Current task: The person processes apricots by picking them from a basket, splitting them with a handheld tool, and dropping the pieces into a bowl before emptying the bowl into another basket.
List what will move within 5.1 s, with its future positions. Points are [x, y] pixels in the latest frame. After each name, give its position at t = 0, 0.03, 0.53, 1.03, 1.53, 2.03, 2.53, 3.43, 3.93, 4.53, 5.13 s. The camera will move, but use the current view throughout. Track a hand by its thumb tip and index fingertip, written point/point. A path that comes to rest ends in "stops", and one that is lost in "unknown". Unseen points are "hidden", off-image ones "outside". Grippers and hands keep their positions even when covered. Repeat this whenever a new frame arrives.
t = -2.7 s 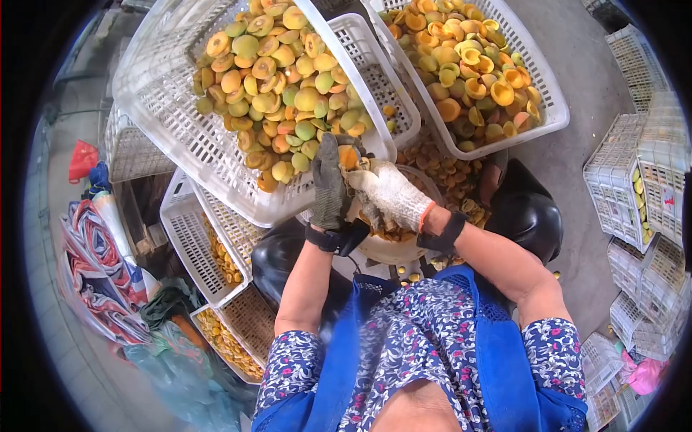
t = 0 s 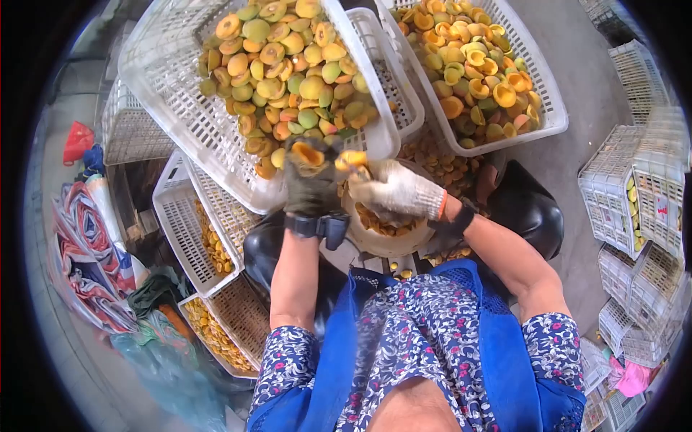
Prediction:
metal pitting tool: [358, 167] [360, 174] [385, 197] [378, 171] [367, 133] [361, 142] [371, 158] [385, 193] [376, 169] [362, 137] [366, 152]
apricot pit with flesh: [351, 160] [355, 166] [381, 188] [402, 162] hidden hidden hidden hidden hidden hidden hidden
yellow-green apricot half: hidden hidden hidden [338, 99] [342, 127] [340, 136] [362, 149] [378, 25] hidden hidden hidden
apricot half: hidden hidden hidden hidden hidden hidden hidden hidden [320, 96] [343, 132] [355, 142]
left hand: [333, 155]/[326, 138] [327, 157]/[320, 138] [361, 111]/[358, 98] [336, 100]/[342, 94] [333, 139]/[337, 109] [325, 131]/[344, 116] [334, 122]/[368, 131] [308, 56]/[307, 49] [319, 94]/[315, 87] [346, 126]/[348, 110] [341, 117]/[371, 120]
right hand: [356, 195]/[349, 188] [360, 197]/[351, 187] [396, 205]/[403, 200] [420, 206]/[420, 205] [388, 164]/[370, 153] [379, 172]/[371, 164] [373, 175]/[379, 170] [395, 213]/[398, 204] [392, 163]/[389, 155] [379, 168]/[371, 159] [373, 171]/[372, 164]

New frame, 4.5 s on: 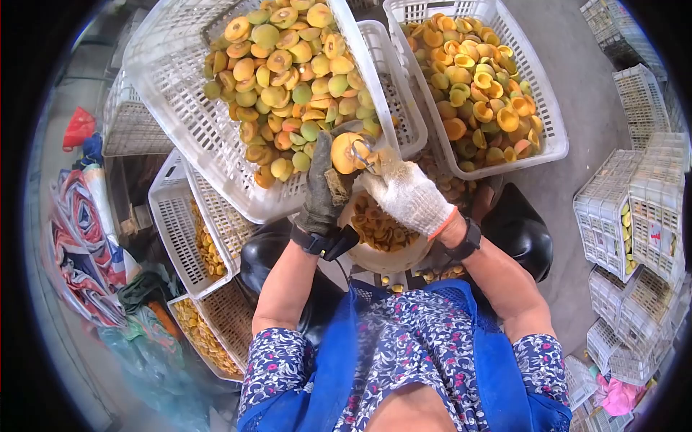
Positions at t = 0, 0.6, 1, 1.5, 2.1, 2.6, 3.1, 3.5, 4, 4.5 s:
metal pitting tool: [367, 157] [369, 172] [362, 179] [388, 227] [385, 205] [386, 125] [376, 136] [366, 158] [362, 198] [378, 217]
apricot half: [348, 152] [360, 163] [353, 173] [313, 169] hidden hidden hidden hidden hidden hidden
apricot half: hidden hidden hidden hidden hidden [358, 112] [371, 130] [363, 150] [373, 183] [320, 94]
left hand: [353, 147]/[355, 130] [347, 137]/[376, 141] [335, 139]/[366, 150] [291, 141]/[321, 149] [337, 39]/[330, 37] [354, 117]/[355, 100] [369, 141]/[355, 118] [337, 130]/[363, 128] [361, 155]/[377, 177] [305, 94]/[302, 73]
right hand: [381, 189]/[373, 179] [375, 192]/[374, 185] [367, 201]/[368, 189] [399, 239]/[403, 236] [395, 214]/[401, 205] [397, 167]/[394, 158] [391, 167]/[388, 161] [375, 190]/[375, 184] [368, 221]/[360, 203] [388, 233]/[392, 226]

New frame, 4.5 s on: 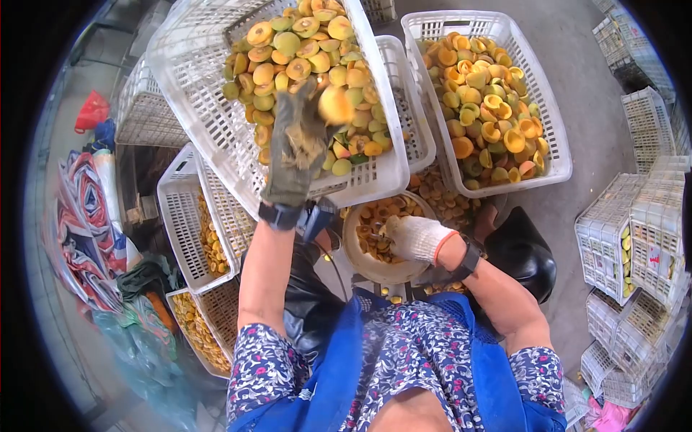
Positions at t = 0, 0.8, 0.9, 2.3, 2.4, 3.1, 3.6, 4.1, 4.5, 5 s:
metal pitting tool: [383, 228] [377, 161] [367, 178] [374, 206] [375, 211] hidden hidden [394, 152] [376, 135] [368, 148]
apricot half: [336, 105] [493, 94] stops
apricot half: hidden [362, 158] [361, 160] [371, 197] [371, 200] [444, 63] hidden hidden hidden hidden
apricot half: hidden hidden hidden hidden hidden hidden hidden [333, 128] [339, 132] [356, 144]
left hand: [324, 106]/[322, 84] [350, 144]/[364, 137] [348, 147]/[366, 136] [362, 166]/[381, 187] [367, 176]/[382, 199] [349, 75]/[351, 68] [369, 87]/[352, 72] [314, 124]/[331, 107] [312, 119]/[346, 111] [332, 127]/[365, 130]
right hand: [391, 243]/[396, 237] [383, 192]/[380, 182] [378, 206]/[376, 199] [384, 222]/[384, 219] [390, 234]/[384, 230] [401, 235]/[400, 232] [393, 225]/[382, 216] [394, 185]/[398, 164] [377, 169]/[375, 155] [385, 179]/[374, 166]

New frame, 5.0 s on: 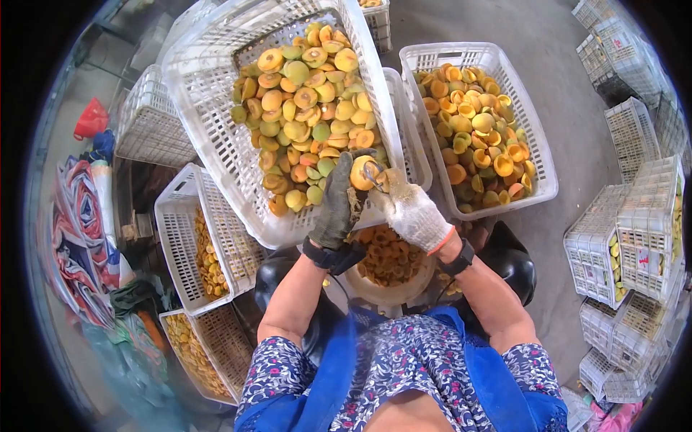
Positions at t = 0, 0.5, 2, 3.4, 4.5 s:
metal pitting tool: [374, 176] [375, 198] [378, 205] hidden [386, 166]
apricot half: [364, 172] [372, 190] [326, 177] hidden hidden
apricot half: hidden hidden hidden [381, 184] [375, 163]
left hand: [344, 155]/[373, 159] [362, 162]/[383, 180] [324, 168]/[326, 161] [381, 190]/[382, 162] [377, 185]/[370, 141]
right hand: [390, 205]/[379, 192] [383, 223]/[380, 212] [386, 229]/[386, 234] [402, 177]/[398, 186] [392, 198]/[391, 190]

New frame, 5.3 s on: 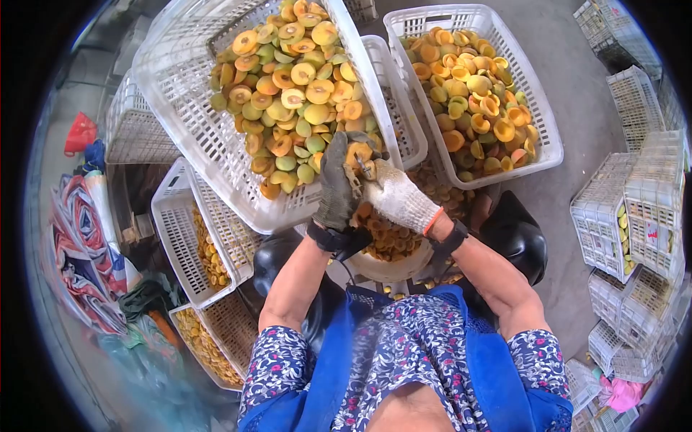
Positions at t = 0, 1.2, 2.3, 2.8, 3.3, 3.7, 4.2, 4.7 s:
metal pitting tool: [362, 166] [368, 211] hidden [387, 139] [379, 158] [360, 174] [370, 202] [372, 229]
apricot half: [358, 157] [344, 179] hidden hidden hidden hidden hidden hidden
apricot half: hidden hidden [303, 128] [370, 133] [374, 150] [360, 163] [370, 190] [403, 57]
left hand: [338, 136]/[364, 137] [323, 153]/[343, 161] [301, 123]/[294, 111] [361, 143]/[351, 123] [367, 145]/[363, 125] [336, 143]/[365, 144] [368, 175]/[384, 182] [337, 116]/[345, 104]
right hand: [371, 191]/[371, 182] [391, 234]/[378, 233] [388, 220]/[384, 212] [390, 173]/[390, 160] [382, 181]/[383, 174] [368, 196]/[367, 188] [370, 222]/[362, 227] [391, 242]/[387, 235]

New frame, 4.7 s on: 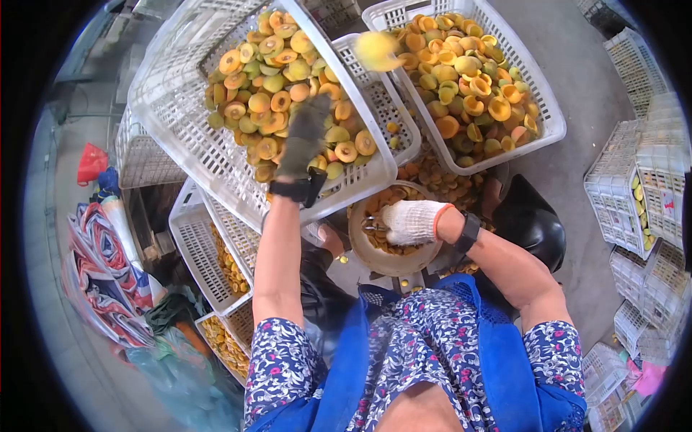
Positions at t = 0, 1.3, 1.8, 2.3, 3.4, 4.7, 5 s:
metal pitting tool: [371, 225] [355, 164] [361, 154] [364, 162] [373, 195] hidden [391, 224]
apricot half: hidden [346, 153] [348, 148] [353, 158] [368, 182] [300, 111] [427, 42]
left hand: [322, 119]/[329, 107] [323, 152]/[341, 136] [331, 148]/[344, 131] [331, 150]/[354, 140] [352, 160]/[374, 171] [292, 131]/[306, 106] [366, 141]/[354, 131]
right hand: [390, 236]/[388, 229] [362, 191]/[361, 180] [370, 182]/[371, 172] [384, 186]/[379, 181] [380, 210]/[381, 201] [415, 236]/[415, 234] [412, 231]/[410, 225]

